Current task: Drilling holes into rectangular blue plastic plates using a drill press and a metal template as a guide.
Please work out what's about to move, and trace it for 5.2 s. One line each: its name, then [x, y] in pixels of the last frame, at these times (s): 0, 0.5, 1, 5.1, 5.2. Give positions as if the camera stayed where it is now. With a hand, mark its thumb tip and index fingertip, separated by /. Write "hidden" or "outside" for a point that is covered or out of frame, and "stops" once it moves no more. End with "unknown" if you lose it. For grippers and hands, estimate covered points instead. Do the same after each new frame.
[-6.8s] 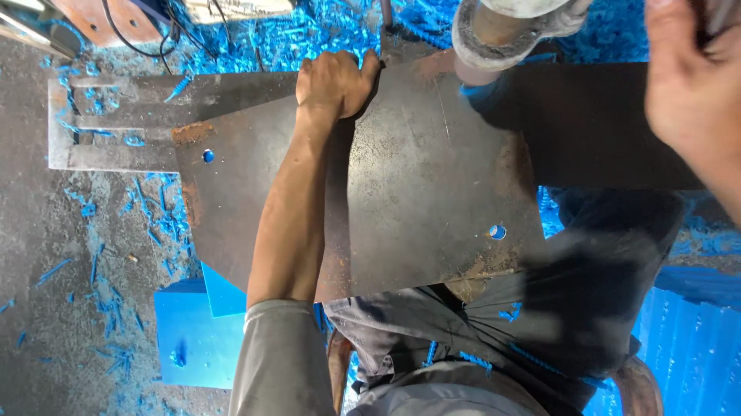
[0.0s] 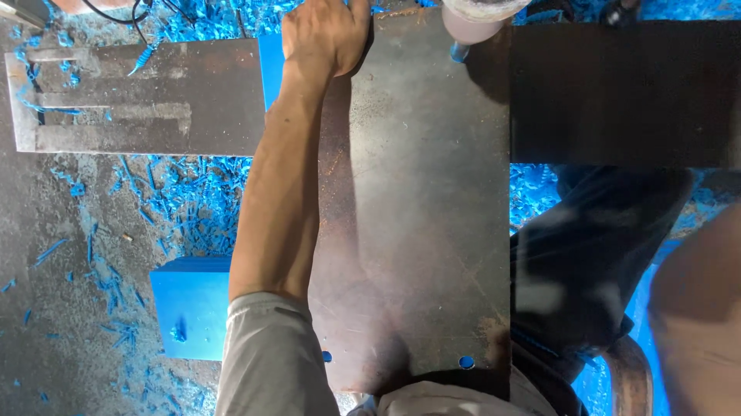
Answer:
rusty metal template with holes: [388, 202] [395, 205] [394, 201] [342, 228] [343, 231]
blue plastic plates with drilled holes: [271, 64] [278, 59] [278, 54] [333, 34] [339, 40]
left hand: [352, 12]/[349, 4] outside/[339, 11] outside/[340, 7] [215, 336]/[173, 338] [214, 335]/[176, 334]

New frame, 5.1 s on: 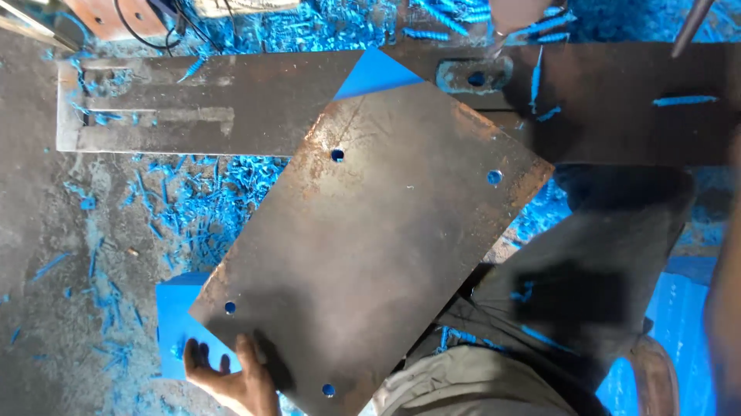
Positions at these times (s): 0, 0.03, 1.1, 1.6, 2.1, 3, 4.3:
rusty metal template with holes: [368, 243] [369, 246] [371, 257] [350, 261] [361, 266] [373, 261] [393, 288]
blue plastic plates with drilled holes: [375, 74] [378, 79] [352, 93] [377, 108] [397, 120] [397, 116] [499, 159]
left hand: [242, 342]/[198, 343] [240, 342]/[200, 340] [249, 373]/[236, 345] [203, 345]/[206, 319] [206, 333]/[222, 313] [197, 345]/[230, 315] [483, 180]/[455, 155]

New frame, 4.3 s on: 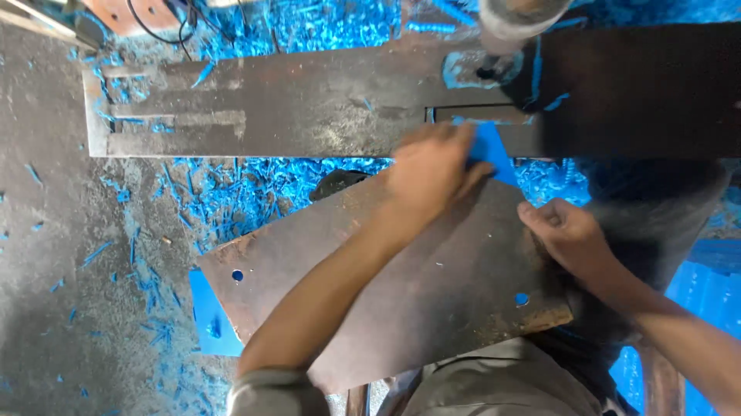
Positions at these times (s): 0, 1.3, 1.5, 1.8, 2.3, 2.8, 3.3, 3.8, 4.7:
rusty metal template with holes: [394, 277] [418, 264] [409, 265] [417, 263] [411, 268] [581, 289] outside outside outside
blue plastic plates with drilled holes: [492, 153] [540, 188] [497, 170] [475, 195] [517, 184] [630, 300] [630, 300] [630, 300] [507, 319]
left hand: [480, 168]/[451, 142] [540, 168]/[534, 126] [357, 198]/[338, 167] [238, 324]/[246, 330] [217, 318]/[235, 321] [342, 258]/[341, 254] outside/[689, 67] outside [438, 248]/[426, 215]
right hand: [524, 208]/[537, 225] [535, 232]/[534, 223] [533, 234]/[527, 231] [544, 232]/[536, 225] [556, 247]/[546, 238] outside unknown

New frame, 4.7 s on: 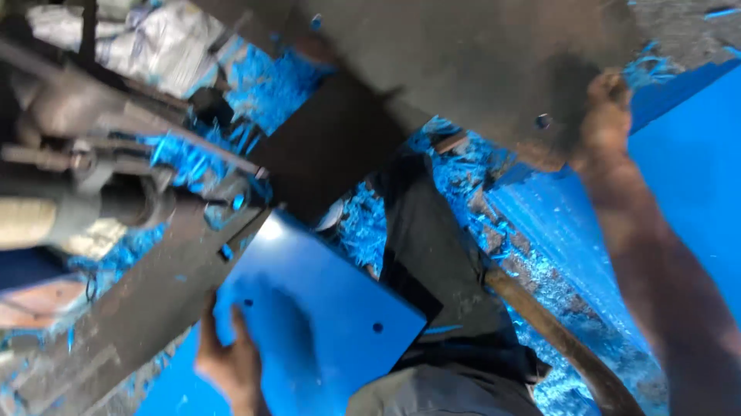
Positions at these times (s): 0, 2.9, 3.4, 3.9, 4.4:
rusty metal template with holes: [486, 58] [575, 208] [575, 208] hidden hidden
blue plastic plates with drilled holes: [307, 324] [680, 367] hidden hidden hidden
left hand: [239, 302]/[215, 286] [429, 332]/[434, 334] outside/[250, 413] outside outside
right hand: [599, 81]/[598, 77] outside/[703, 407] [272, 190]/[269, 187] [201, 204]/[176, 212] [256, 133]/[241, 125]

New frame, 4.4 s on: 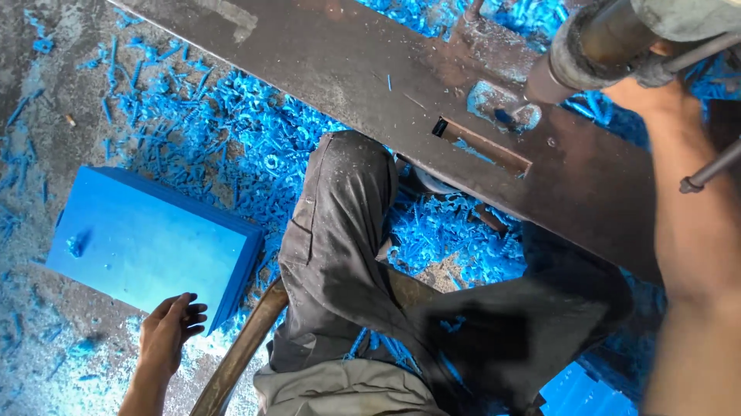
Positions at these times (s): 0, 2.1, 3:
plain blue plastic plates: [148, 245] [157, 220] [224, 241]
left hand: [185, 298]/[193, 297] [222, 281]/[232, 272] [195, 281]/[214, 295]

